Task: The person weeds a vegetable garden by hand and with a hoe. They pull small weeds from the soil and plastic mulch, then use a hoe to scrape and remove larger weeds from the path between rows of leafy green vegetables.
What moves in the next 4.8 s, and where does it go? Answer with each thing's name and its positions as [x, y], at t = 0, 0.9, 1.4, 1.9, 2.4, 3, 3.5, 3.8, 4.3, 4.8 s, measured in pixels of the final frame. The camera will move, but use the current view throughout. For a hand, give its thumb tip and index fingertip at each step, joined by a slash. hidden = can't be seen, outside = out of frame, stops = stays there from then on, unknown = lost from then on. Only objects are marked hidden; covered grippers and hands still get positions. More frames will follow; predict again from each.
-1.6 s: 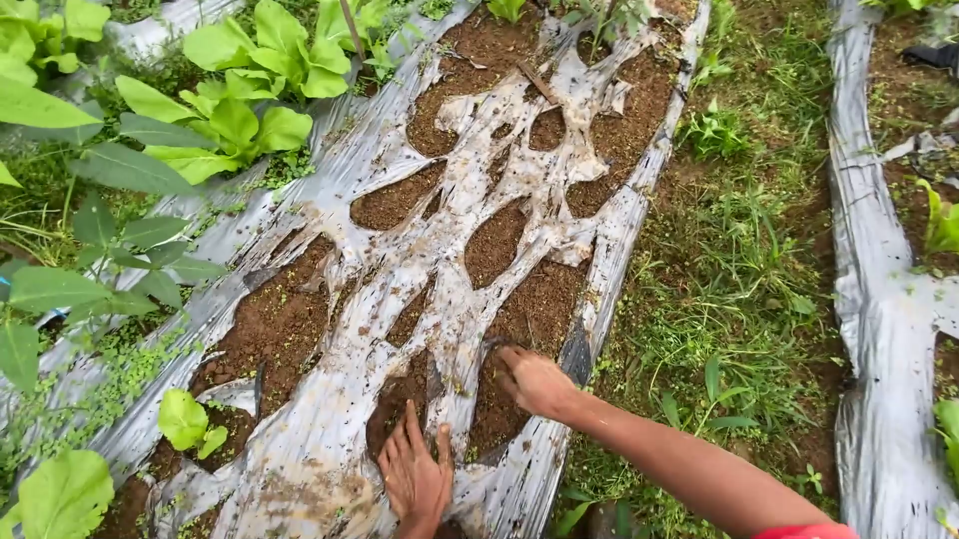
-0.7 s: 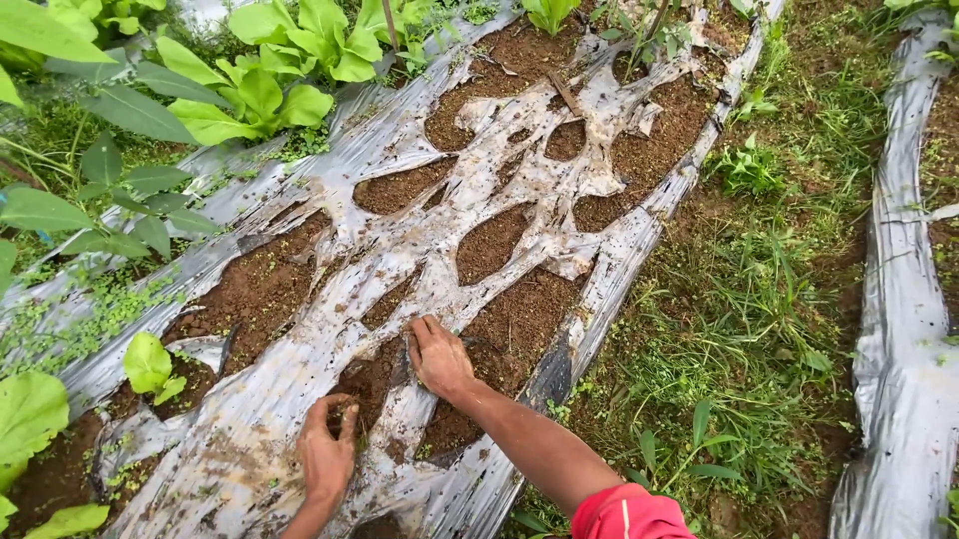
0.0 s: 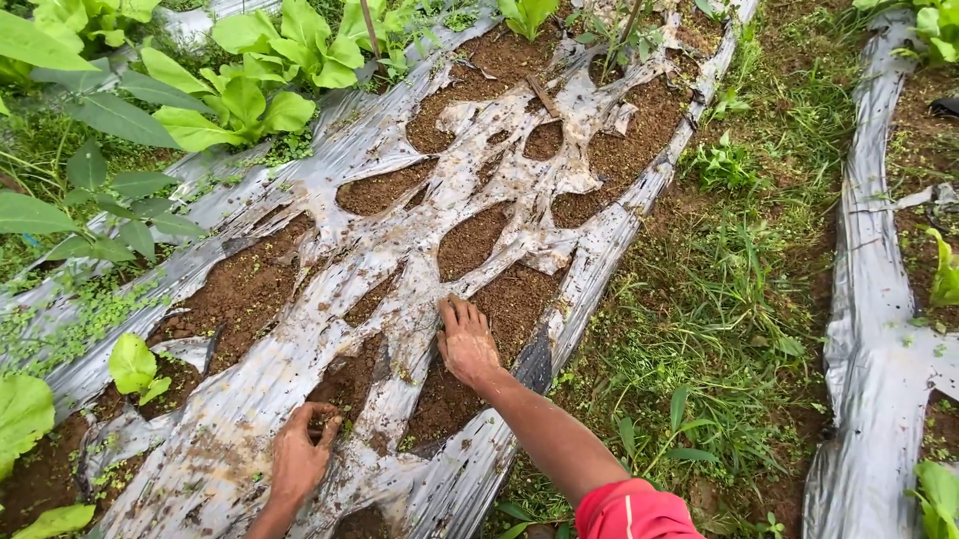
left hand: [338, 419]/[328, 408] [338, 419]/[327, 407] [337, 420]/[327, 408] [331, 427]/[332, 407] [330, 425]/[331, 407] [325, 430]/[330, 406] [359, 405]/[358, 392] [392, 408]/[394, 392] [395, 416]/[393, 400] [393, 417]/[392, 399]
right hand: [442, 336]/[442, 301] [457, 338]/[460, 302] [461, 340]/[464, 302] [464, 336]/[470, 303] [474, 334]/[473, 315] [486, 329]/[478, 316] [502, 318]/[502, 317] [487, 348]/[493, 335] [476, 340]/[482, 340] [454, 356]/[456, 353]

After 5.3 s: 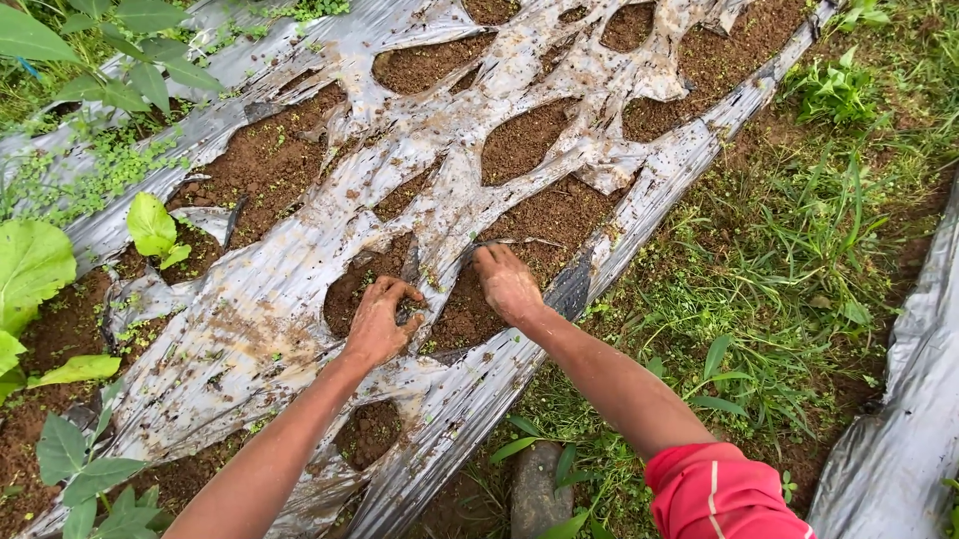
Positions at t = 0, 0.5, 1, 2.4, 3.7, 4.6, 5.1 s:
left hand: [417, 318]/[416, 302] [417, 319]/[417, 302] [417, 319]/[417, 303] [414, 320]/[417, 313] [407, 345]/[406, 334] stops
right hand: [477, 273]/[479, 273] [485, 241]/[487, 241] [433, 287]/[434, 273] [479, 293]/[480, 289] [465, 324]/[465, 316] [468, 334]/[472, 329] [469, 343]/[469, 334]

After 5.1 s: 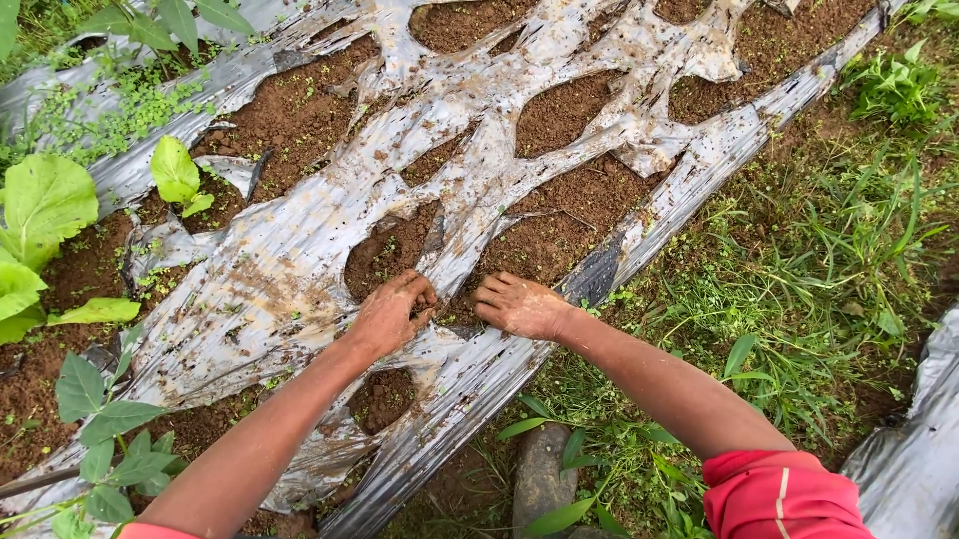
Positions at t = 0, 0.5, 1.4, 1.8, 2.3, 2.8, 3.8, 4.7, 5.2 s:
clump of tiny weeds with soil: hidden hidden hidden hidden hidden hidden hidden [608, 277] [660, 279]
left hand: [424, 317]/[427, 305] [423, 316]/[427, 303] [425, 313]/[427, 301] [429, 306]/[429, 298] [428, 315]/[427, 303] [428, 315]/[429, 303] [414, 321]/[423, 300] [545, 315]/[553, 302] [613, 306]/[614, 295]
right hand: [487, 318]/[488, 309] [484, 314]/[491, 304] [452, 319]/[464, 308] [480, 285]/[482, 279] [496, 282]/[499, 275] [458, 328]/[467, 318] [492, 294]/[486, 285] [599, 287]/[596, 286] [658, 292]/[653, 287]

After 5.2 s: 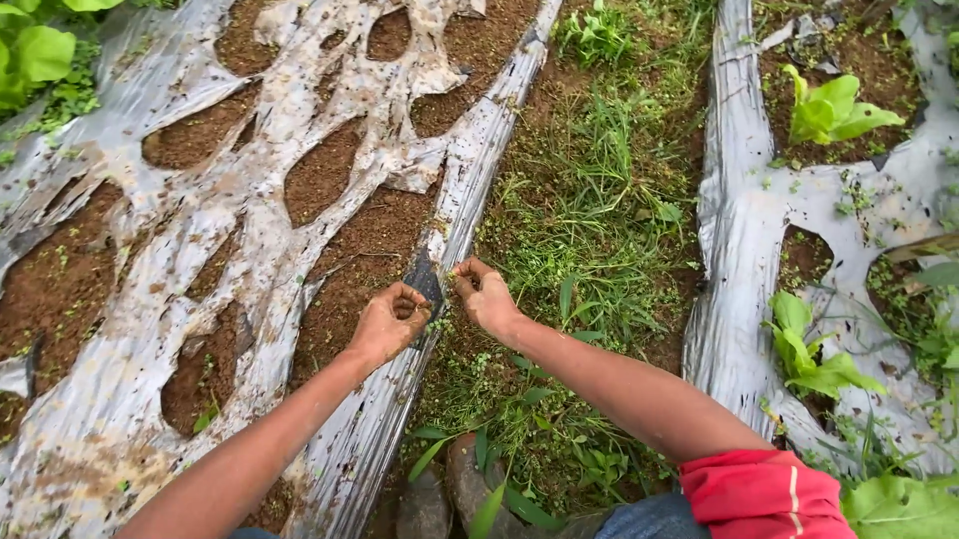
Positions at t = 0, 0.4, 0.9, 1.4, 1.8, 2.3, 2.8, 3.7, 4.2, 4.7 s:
clump of tiny weeds with soil: [454, 275] [473, 280] [456, 294] [458, 292] [460, 292] [461, 292] [459, 293] [470, 287] [545, 273] hidden
left hand: [426, 318]/[424, 308] [467, 307]/[466, 287] [459, 310]/[454, 286] [459, 306]/[454, 279] [464, 310]/[461, 278] [458, 309]/[454, 288] [456, 303]/[454, 290] [456, 306]/[458, 293] [474, 298]/[476, 285] [556, 337]/[560, 304]
right hand: [458, 287]/[453, 285] [486, 273]/[474, 270] [470, 317]/[466, 290] [465, 306]/[459, 283] [465, 300]/[462, 286] [467, 301]/[466, 293] [470, 301]/[463, 292] [480, 299]/[476, 294] [542, 281]/[536, 279] [639, 341]/[634, 335]

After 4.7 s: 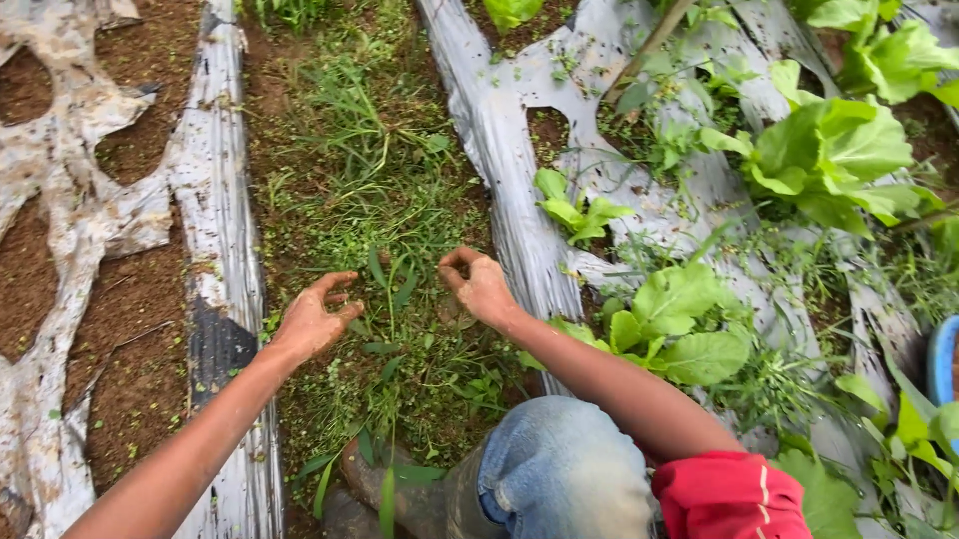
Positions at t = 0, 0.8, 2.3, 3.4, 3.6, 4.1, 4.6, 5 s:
left hand: [360, 311]/[354, 278] [600, 289]/[604, 261] [603, 161]/[614, 155] [590, 118]/[600, 117] [561, 79]/[560, 80] [545, 35]/[551, 19] [527, 71]/[527, 70] [524, 93]/[509, 102]
right hand: [443, 271]/[438, 267] [746, 290]/[750, 285] [760, 289]/[768, 283] [756, 280]/[757, 285] [755, 281]/[763, 282] [747, 296]/[755, 297] [753, 262]/[750, 270] [616, 194]/[613, 183]

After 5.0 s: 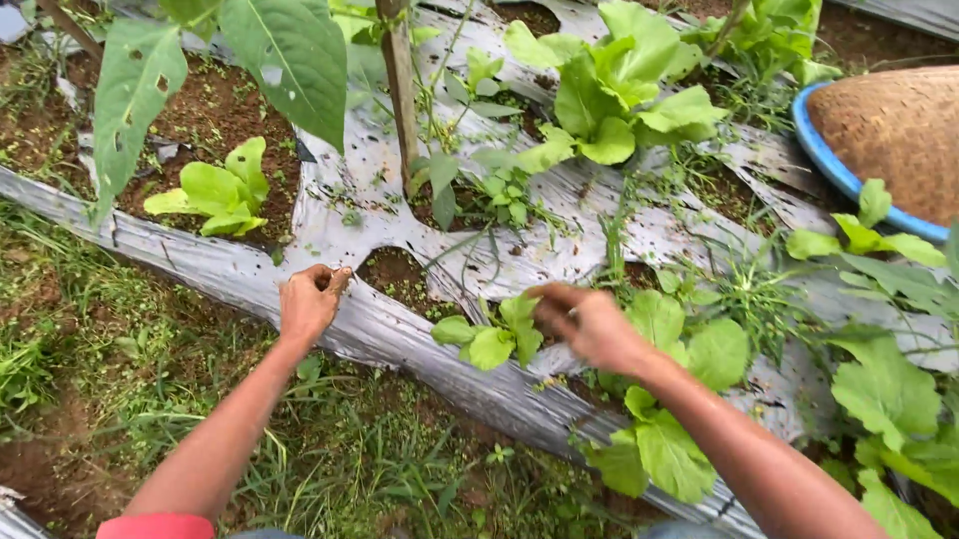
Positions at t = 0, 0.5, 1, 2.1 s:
left hand: [349, 271]/[343, 287] [377, 322]/[360, 317] [406, 306]/[400, 295] [558, 259]/[568, 237]
right hand: [540, 316]/[524, 302] [546, 348]/[541, 337] [555, 268]/[548, 251] [608, 224]/[611, 211]

